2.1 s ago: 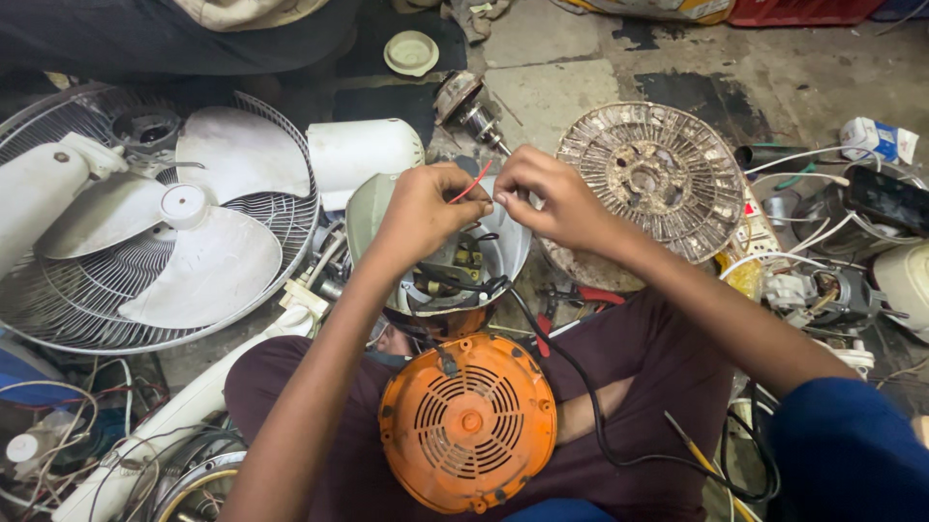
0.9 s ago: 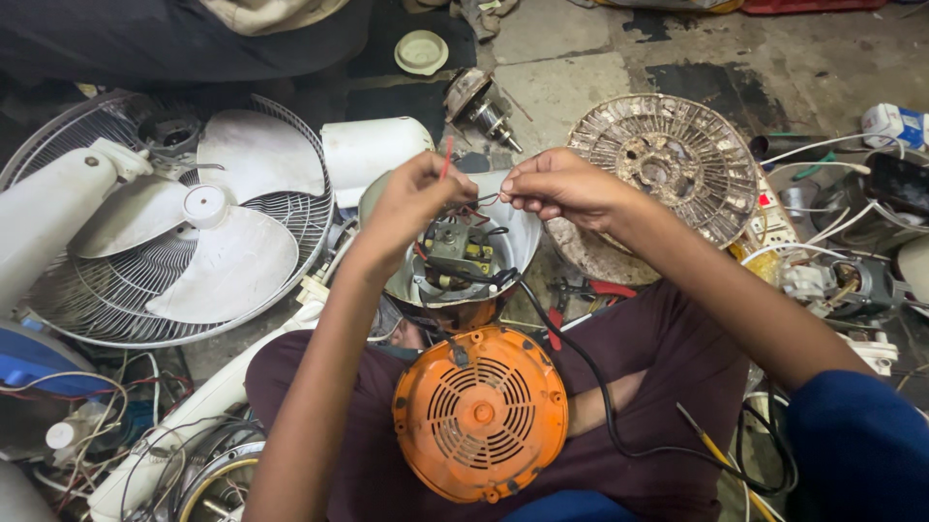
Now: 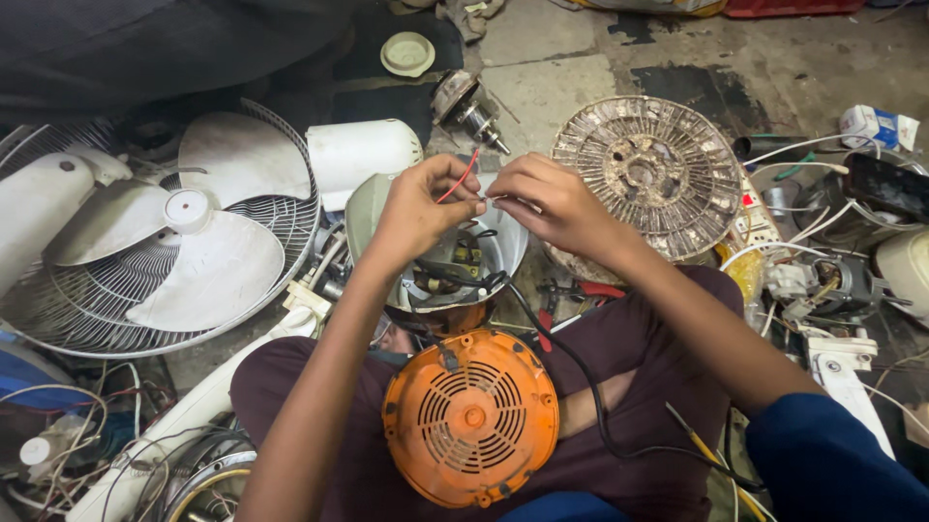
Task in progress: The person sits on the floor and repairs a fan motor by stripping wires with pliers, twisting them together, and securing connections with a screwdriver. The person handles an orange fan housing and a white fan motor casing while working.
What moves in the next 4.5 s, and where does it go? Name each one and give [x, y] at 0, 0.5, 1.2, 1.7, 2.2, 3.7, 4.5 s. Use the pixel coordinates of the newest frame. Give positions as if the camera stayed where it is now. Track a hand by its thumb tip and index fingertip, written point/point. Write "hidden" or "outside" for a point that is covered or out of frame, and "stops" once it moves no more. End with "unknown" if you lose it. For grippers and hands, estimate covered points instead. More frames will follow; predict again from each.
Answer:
red motor wire: [460, 178] [478, 186] [473, 182] [465, 179] [471, 183] [464, 193] [467, 196]
left hand: [481, 208]/[472, 188] [483, 213]/[476, 190] [478, 208]/[470, 190] [478, 205]/[466, 191] [482, 209]/[471, 189] [480, 215]/[464, 201] [478, 213]/[476, 209]
right hand: [497, 210]/[494, 193] [502, 188]/[497, 198] [502, 193]/[499, 207] [502, 203]/[495, 189] [502, 190]/[502, 205] [500, 206]/[497, 194] [502, 208]/[495, 197]

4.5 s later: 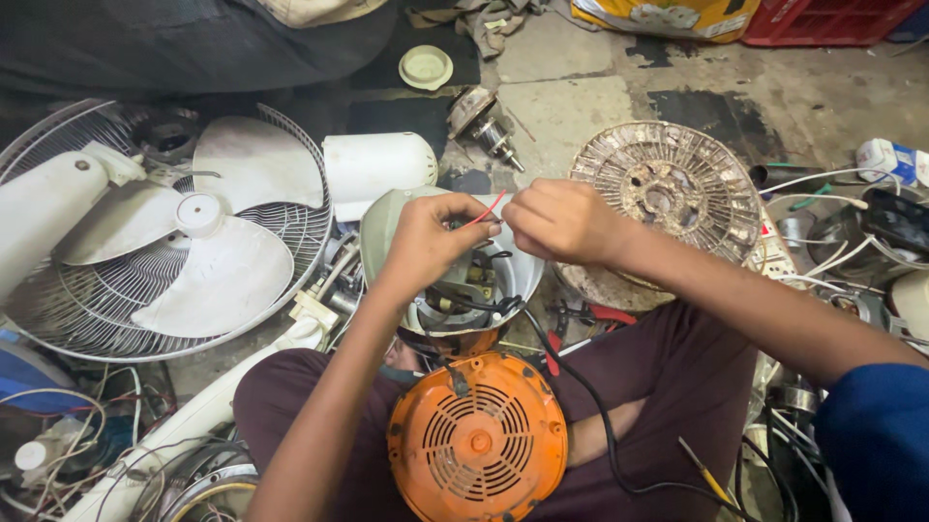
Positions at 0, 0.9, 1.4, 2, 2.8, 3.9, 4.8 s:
grey-white motor casing with motor: [451, 268] [451, 268] [451, 268] [451, 268] [475, 275] [509, 284] [513, 288]
red motor wire: [483, 213] [477, 201] [479, 204] [459, 191] [456, 209] [531, 241] [529, 208]
left hand: [493, 231]/[491, 225] [487, 223]/[483, 217] [484, 224]/[483, 221] [462, 203]/[474, 198] [457, 222]/[456, 202] [543, 222]/[540, 209] [524, 207]/[518, 186]
right hand: [517, 226]/[511, 215] [509, 220]/[503, 203] [511, 214]/[505, 205] [516, 218]/[509, 209] [515, 243]/[551, 179] [558, 332]/[605, 294] [556, 222]/[556, 212]

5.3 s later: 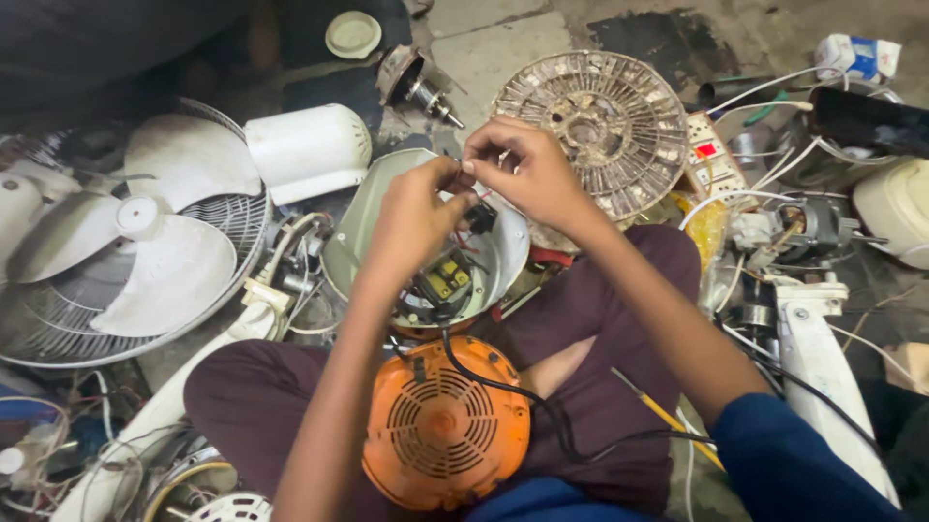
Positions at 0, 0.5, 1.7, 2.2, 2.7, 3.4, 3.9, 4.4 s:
grey-white motor casing with motor: [427, 244] [427, 244] [432, 252] [321, 323] [318, 321] [414, 248] [449, 243] [447, 243]
red motor wire: [462, 180] [449, 184] [458, 196] [277, 281] [282, 264] [449, 193] [507, 202] [505, 199]
left hand: [473, 200]/[464, 176] [432, 183]/[442, 177] [453, 220]/[455, 215] [273, 302]/[284, 298] [291, 299]/[296, 279] [436, 241]/[437, 232] [477, 224]/[485, 215] [481, 221]/[486, 214]
right hand: [470, 166]/[471, 155] [476, 177]/[475, 149] [515, 272]/[524, 234] [336, 367]/[351, 291] [358, 356]/[370, 290] [512, 287]/[529, 254] [539, 284]/[552, 259] [538, 285]/[553, 260]

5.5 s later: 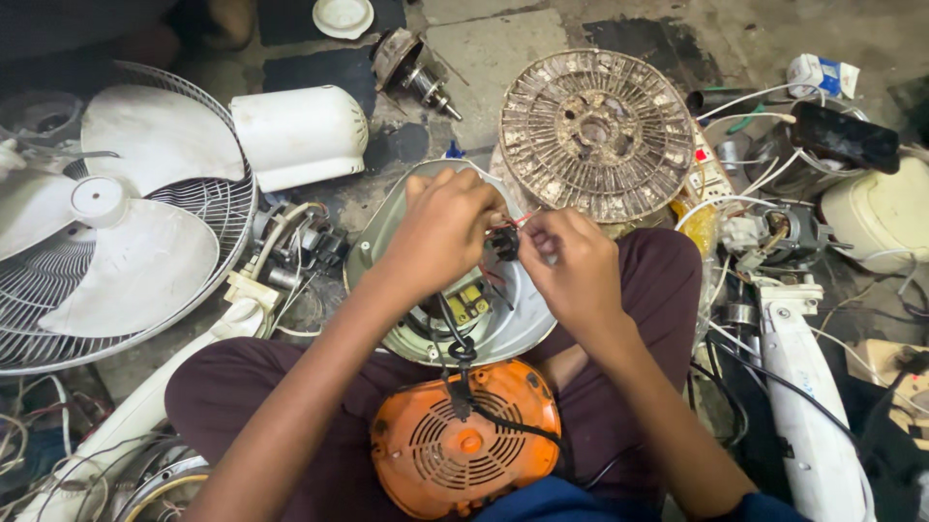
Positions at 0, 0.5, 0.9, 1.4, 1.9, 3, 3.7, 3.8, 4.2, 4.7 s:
right hand: [524, 236]/[534, 230] [537, 236]/[540, 224] [554, 252]/[557, 245] [556, 252]/[557, 243] [555, 251]/[556, 243] [557, 254]/[559, 245] [557, 253]/[558, 245] [557, 252]/[559, 244] [558, 251]/[558, 243] [536, 246]/[532, 228]

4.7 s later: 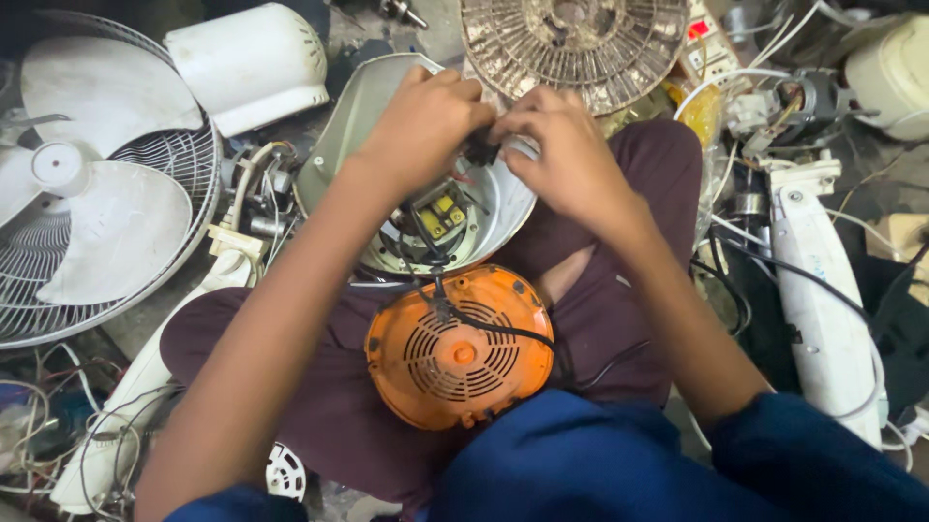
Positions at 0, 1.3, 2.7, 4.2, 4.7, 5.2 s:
grey-white motor casing with motor: [417, 171] [417, 171] [461, 150] [444, 137] [437, 139] [449, 138]
left hand: [461, 142]/[479, 125] [459, 134]/[459, 107] [496, 134]/[496, 123] [497, 124]/[498, 120] [488, 134]/[490, 120] [484, 127]/[486, 104]
right hand: [508, 160]/[501, 140] [480, 146]/[479, 127] [761, 279]/[761, 280] [599, 295]/[586, 281] [624, 156]/[608, 126] [628, 150]/[625, 149]

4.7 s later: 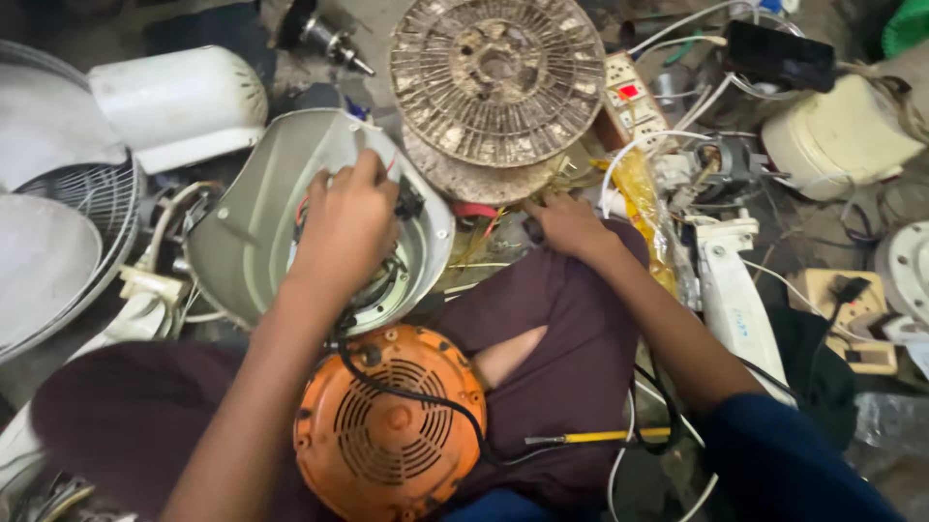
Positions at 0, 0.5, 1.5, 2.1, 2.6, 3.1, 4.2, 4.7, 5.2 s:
grey-white motor casing with motor: [322, 225] [344, 217] [353, 209] [356, 210] [358, 207] [355, 217] [367, 221] [365, 216] [351, 227]
orange vented cover: [395, 421] [395, 421] [395, 421] [395, 421] [395, 421] [395, 421] [463, 454] [529, 450] [534, 448]
yellow-handled screwdriver: hidden hidden [465, 213] [437, 206] [434, 206] [435, 213] [545, 346] [634, 325] [645, 298]
left hand: [385, 217]/[388, 203] [384, 208]/[387, 185] [394, 198]/[394, 185] [397, 199]/[403, 170] [398, 201]/[406, 171] [404, 203]/[398, 187] [404, 200]/[405, 193] [404, 202]/[408, 192] [317, 391]/[325, 384]
right hand: [546, 228]/[530, 198] [552, 220]/[550, 219] [472, 227]/[458, 201] [432, 224]/[436, 195] [435, 224]/[440, 194] [433, 219]/[449, 200] [523, 383]/[516, 354] [578, 343]/[574, 283] [595, 326]/[566, 283]

